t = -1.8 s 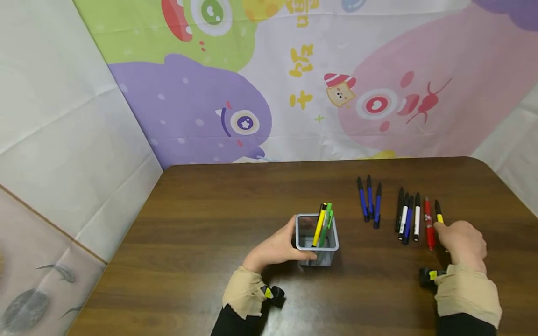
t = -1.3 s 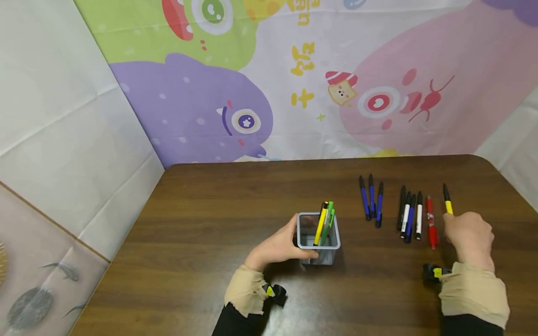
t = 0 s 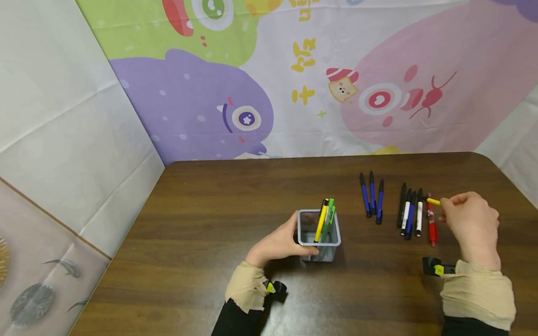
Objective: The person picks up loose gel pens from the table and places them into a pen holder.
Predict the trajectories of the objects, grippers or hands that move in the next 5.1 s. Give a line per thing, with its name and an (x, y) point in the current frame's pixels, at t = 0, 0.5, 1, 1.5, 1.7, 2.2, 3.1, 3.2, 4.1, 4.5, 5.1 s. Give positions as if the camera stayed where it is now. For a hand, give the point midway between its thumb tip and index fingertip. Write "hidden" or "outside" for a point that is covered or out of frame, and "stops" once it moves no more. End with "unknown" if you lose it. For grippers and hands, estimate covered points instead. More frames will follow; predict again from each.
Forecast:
yellow gel pen with black tip: (438, 203) (431, 200) (426, 196) (418, 192) (418, 193) (415, 192) (395, 193) (389, 193) (355, 206) (344, 211) (332, 219)
right hand: (434, 200) (428, 193) (426, 187) (420, 181) (421, 180) (416, 177) (410, 174) (403, 174) (357, 189) (346, 195) (328, 202)

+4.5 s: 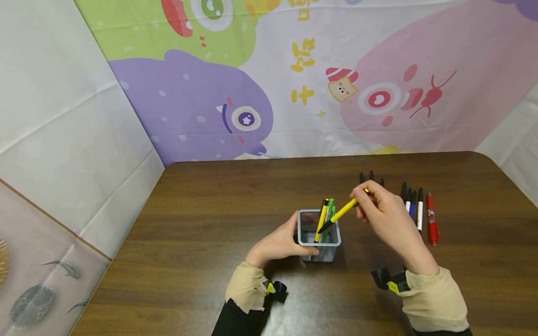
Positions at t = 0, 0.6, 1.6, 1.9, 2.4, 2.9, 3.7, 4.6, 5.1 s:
yellow gel pen with black tip: (344, 211) (332, 219) (324, 228) stops
right hand: (346, 195) (328, 202) (317, 212) (316, 214) (316, 213) (317, 208) (316, 205) (315, 202) (320, 197)

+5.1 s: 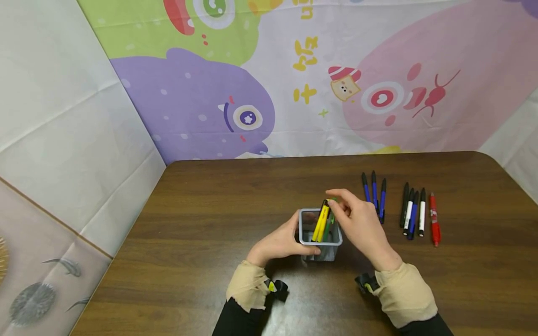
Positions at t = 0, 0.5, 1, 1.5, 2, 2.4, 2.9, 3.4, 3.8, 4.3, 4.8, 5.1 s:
right hand: (322, 196) (340, 191) (363, 185) (381, 187) (400, 188) (402, 189) (413, 194) (423, 198) (425, 206) (424, 208) (429, 213) (428, 218)

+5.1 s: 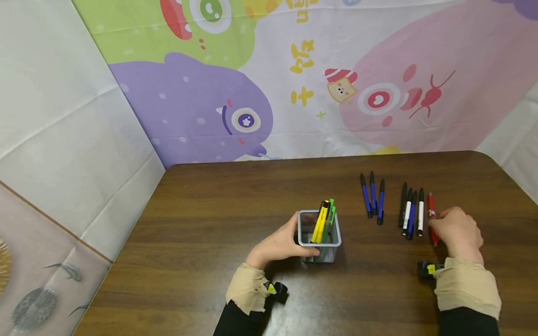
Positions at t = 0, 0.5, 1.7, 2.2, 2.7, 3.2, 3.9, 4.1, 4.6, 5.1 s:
red gel pen: (433, 218) (432, 218) (435, 215) (440, 213) (442, 210) (443, 209) (445, 207) (445, 206) (446, 201) (451, 201)
right hand: (427, 218) (422, 225) (427, 224) (432, 222) (434, 215) (434, 213) (435, 208) (436, 206) (444, 196) (452, 188)

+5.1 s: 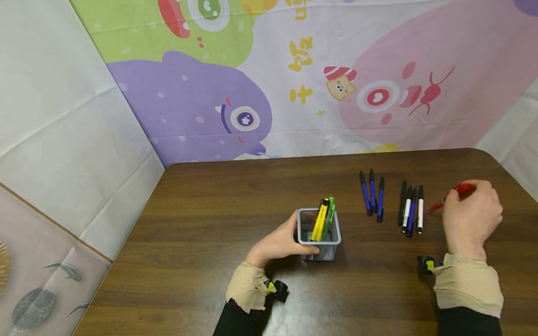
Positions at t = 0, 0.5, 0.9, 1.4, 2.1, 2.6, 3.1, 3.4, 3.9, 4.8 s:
red gel pen: (450, 198) (451, 196) (449, 194) (438, 192) (401, 192) (386, 191) (377, 189) (370, 191) (350, 201) (333, 220)
right hand: (451, 186) (459, 180) (461, 174) (449, 172) (410, 168) (393, 166) (389, 162) (379, 165) (352, 178) (330, 195)

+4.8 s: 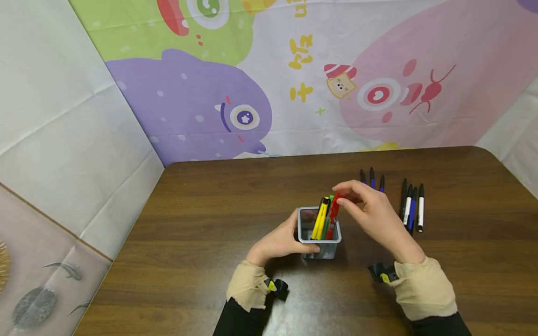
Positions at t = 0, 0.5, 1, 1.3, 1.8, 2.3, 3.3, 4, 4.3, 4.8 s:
right hand: (330, 194) (327, 199) (326, 197) (326, 196) (325, 195) (335, 188) (391, 188) (406, 197) (410, 201) (413, 208)

